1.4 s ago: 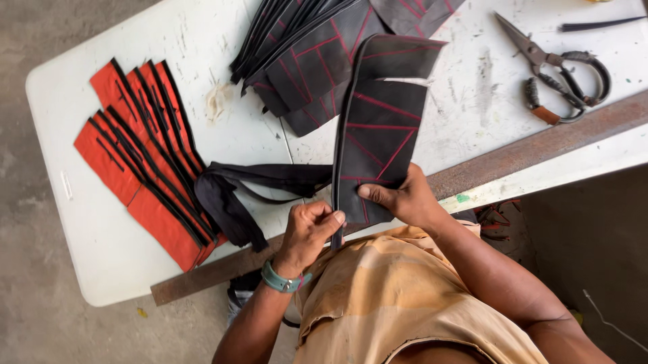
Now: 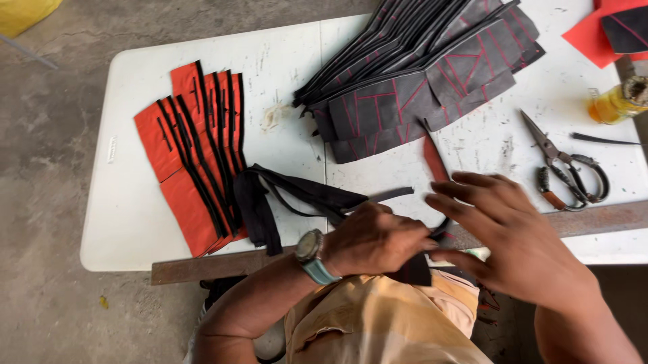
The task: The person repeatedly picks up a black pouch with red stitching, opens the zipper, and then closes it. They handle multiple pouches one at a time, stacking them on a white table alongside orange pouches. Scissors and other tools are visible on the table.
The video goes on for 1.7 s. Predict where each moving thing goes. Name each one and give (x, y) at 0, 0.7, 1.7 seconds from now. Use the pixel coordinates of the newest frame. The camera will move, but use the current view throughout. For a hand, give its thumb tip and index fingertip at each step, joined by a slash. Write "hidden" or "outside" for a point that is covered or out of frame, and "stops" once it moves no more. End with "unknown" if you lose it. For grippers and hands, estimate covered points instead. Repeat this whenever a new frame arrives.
black pouch with red stitching: (427, 227) (404, 232) (450, 94)
left hand: (424, 241)/(408, 236) (352, 214)/(345, 210) (375, 187)/(371, 181)
right hand: (446, 266)/(448, 228) (444, 217)/(452, 212) (417, 189)/(412, 167)

